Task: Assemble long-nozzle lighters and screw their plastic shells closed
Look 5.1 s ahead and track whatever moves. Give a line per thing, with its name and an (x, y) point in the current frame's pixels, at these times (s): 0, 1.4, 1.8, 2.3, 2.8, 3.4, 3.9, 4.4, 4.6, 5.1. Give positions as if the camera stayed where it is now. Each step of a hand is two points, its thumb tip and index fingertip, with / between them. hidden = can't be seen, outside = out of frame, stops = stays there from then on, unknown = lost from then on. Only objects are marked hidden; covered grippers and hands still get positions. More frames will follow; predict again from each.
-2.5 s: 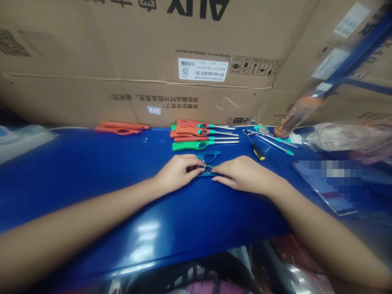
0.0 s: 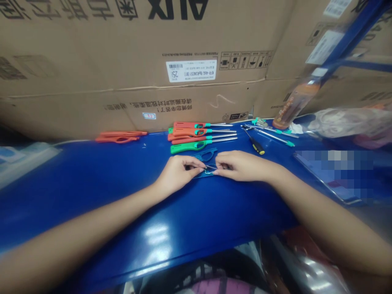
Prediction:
left hand: (203, 169)/(206, 168) (195, 180)/(209, 173) (195, 175)/(207, 168) (201, 175)/(208, 169) (201, 176)/(208, 176) (203, 175)/(208, 176) (202, 175)/(209, 177) (205, 177)/(206, 168) (204, 178)/(205, 170) (205, 176)/(204, 170)
right hand: (215, 175)/(225, 173) (216, 175)/(226, 172) (221, 177)/(224, 179) (216, 174)/(216, 172) (214, 173)/(217, 171) (217, 172)/(218, 172) (220, 172)/(218, 175) (220, 177)/(220, 177) (219, 178)/(218, 176) (218, 172)/(216, 176)

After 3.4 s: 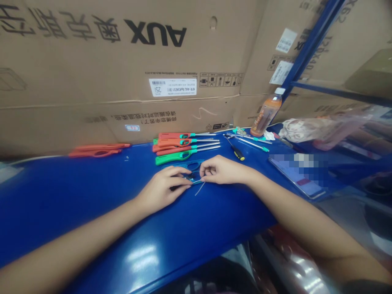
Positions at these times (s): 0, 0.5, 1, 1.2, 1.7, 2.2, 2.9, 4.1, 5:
left hand: (189, 185)/(194, 186) (188, 185)/(195, 187) (191, 187)/(192, 177) (190, 188)/(191, 179) (191, 186)/(190, 180) (190, 187)/(190, 180) (186, 186)/(192, 179) (189, 183)/(192, 180) (188, 182)/(192, 184)

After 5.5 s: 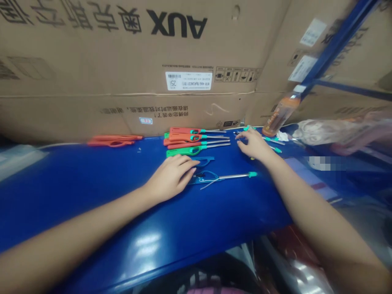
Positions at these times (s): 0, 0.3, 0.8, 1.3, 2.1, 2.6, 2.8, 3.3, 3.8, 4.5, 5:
blue lighter half-shell with metal nozzle and wires: (208, 178) (208, 178) (208, 178) (208, 178) (208, 178) (206, 178) (203, 181) (203, 183) (201, 185) (199, 186) (202, 184)
small green plastic trigger: hidden hidden hidden hidden hidden (211, 168) (207, 175) (206, 180) (202, 181) stops
left hand: (194, 170)/(199, 165) (139, 150)/(145, 146) (135, 153)/(143, 148) (137, 151)/(142, 150) (193, 173)/(199, 168) (195, 179)/(200, 176) (195, 180)/(200, 177) (195, 182)/(200, 180) (195, 183)/(199, 181) (195, 181)/(198, 179) (201, 183)/(197, 183)
right hand: (238, 142)/(235, 140) (246, 139)/(239, 138) (252, 132)/(253, 128) (249, 132)/(252, 131) (236, 124)/(241, 128) (218, 169)/(218, 172) (215, 175)/(215, 178) (214, 180)/(218, 185) (211, 183)/(217, 188) (212, 185)/(216, 190) (213, 181)/(211, 182)

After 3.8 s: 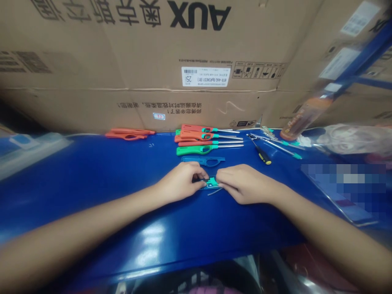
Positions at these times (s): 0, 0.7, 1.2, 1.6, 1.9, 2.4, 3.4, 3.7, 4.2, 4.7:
blue lighter half-shell with metal nozzle and wires: (209, 185) (208, 187) (211, 185) (211, 182) (211, 177) stops
small green plastic trigger: (212, 182) (211, 183) (212, 184) (211, 180) (210, 175) stops
left hand: (204, 183)/(208, 181) (205, 181)/(207, 179) (210, 184)/(206, 183) (210, 180)/(210, 176) (209, 177)/(212, 172) (209, 178)/(211, 169) (206, 180)/(212, 174) (206, 178)/(213, 172) (207, 180)/(213, 173) (207, 175)/(211, 174)
right hand: (221, 185)/(226, 191) (222, 187)/(225, 193) (223, 183)/(221, 183) (221, 184)/(219, 182) (221, 183)/(215, 184) (225, 179)/(226, 180) (221, 177)/(219, 179) (221, 177)/(220, 179) (216, 178)/(215, 181) (215, 179)/(215, 181)

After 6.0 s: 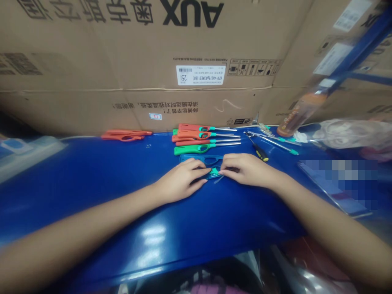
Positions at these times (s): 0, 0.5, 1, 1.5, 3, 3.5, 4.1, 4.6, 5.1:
clear lighter gas tank with valve: hidden hidden hidden hidden (203, 160) (196, 160) (195, 165) (197, 164) (201, 168)
left hand: (207, 181)/(214, 173) (207, 182)/(213, 177) (207, 181)/(213, 173) (205, 180)/(213, 173) (210, 165)/(213, 157) (203, 161)/(204, 154) (206, 160)/(205, 165) (201, 164)/(206, 159) (207, 169)/(208, 168)
right hand: (221, 172)/(223, 175) (217, 173)/(220, 174) (229, 160)/(227, 161) (275, 136)/(274, 129) (208, 169)/(208, 169) (220, 180)/(218, 181) (214, 175)/(219, 173) (213, 167)/(214, 169) (212, 170)/(215, 170)

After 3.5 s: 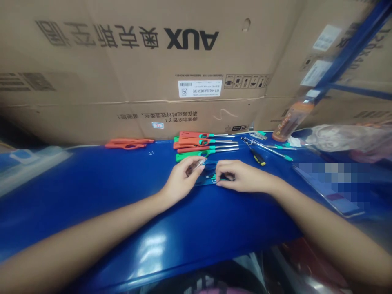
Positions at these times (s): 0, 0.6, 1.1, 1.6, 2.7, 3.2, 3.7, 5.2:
clear lighter gas tank with valve: (197, 166) (196, 171) (199, 170) (202, 173) (204, 178) (203, 178) stops
left hand: (204, 167)/(205, 160) (206, 165)/(206, 171) (202, 169)/(206, 165) (208, 174)/(208, 173) (210, 180)/(212, 178) (210, 180)/(212, 178) (211, 181)/(213, 178) (210, 177)/(212, 176)
right hand: (221, 184)/(218, 185) (215, 179)/(219, 177) (214, 172)/(215, 174) (213, 175)/(216, 175) (214, 176)/(215, 179) (213, 177)/(215, 179) (213, 178)/(215, 180) (214, 171)/(217, 176)

